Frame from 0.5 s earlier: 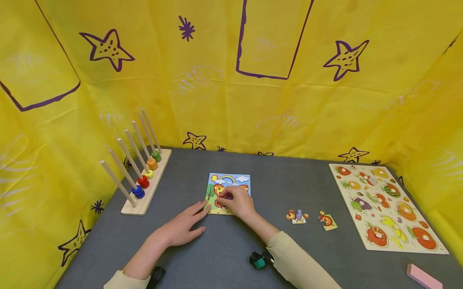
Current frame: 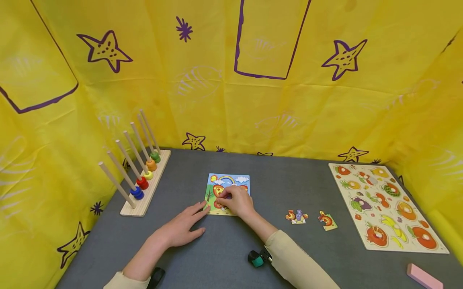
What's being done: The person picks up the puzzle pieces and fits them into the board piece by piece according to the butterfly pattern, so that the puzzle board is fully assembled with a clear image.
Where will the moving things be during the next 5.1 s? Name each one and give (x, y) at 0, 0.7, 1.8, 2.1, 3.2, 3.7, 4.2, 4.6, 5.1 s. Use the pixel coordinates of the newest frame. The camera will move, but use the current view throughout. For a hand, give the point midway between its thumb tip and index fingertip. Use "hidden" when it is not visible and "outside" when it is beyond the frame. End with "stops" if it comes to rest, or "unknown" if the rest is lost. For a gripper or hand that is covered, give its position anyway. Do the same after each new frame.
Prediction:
puzzle piece with purple butterfly body: (297, 216) (297, 216) (297, 216) (297, 216) (297, 216) (283, 214) (247, 208) (229, 204) (226, 205)
right hand: (215, 202) (215, 201) (222, 197) (238, 199) (300, 218) (288, 212) (253, 206) (234, 202) (229, 201)

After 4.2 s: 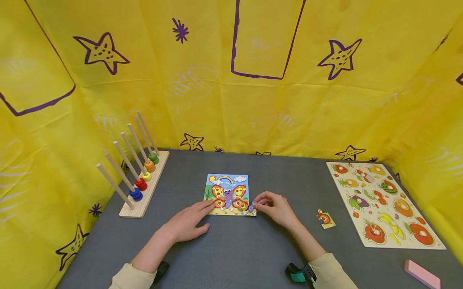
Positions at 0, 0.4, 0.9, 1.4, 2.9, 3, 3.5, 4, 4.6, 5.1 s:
puzzle piece with purple butterfly body: (246, 208) (228, 204) stops
puzzle piece with orange wing: (326, 219) (326, 219) (326, 219) (326, 219) (326, 219) (326, 219) (326, 219) (325, 218) (275, 207) (243, 204)
right hand: (252, 206) (233, 202) (228, 201) (228, 202) (233, 206) (241, 205) (306, 209) (323, 217) (270, 205) (243, 202)

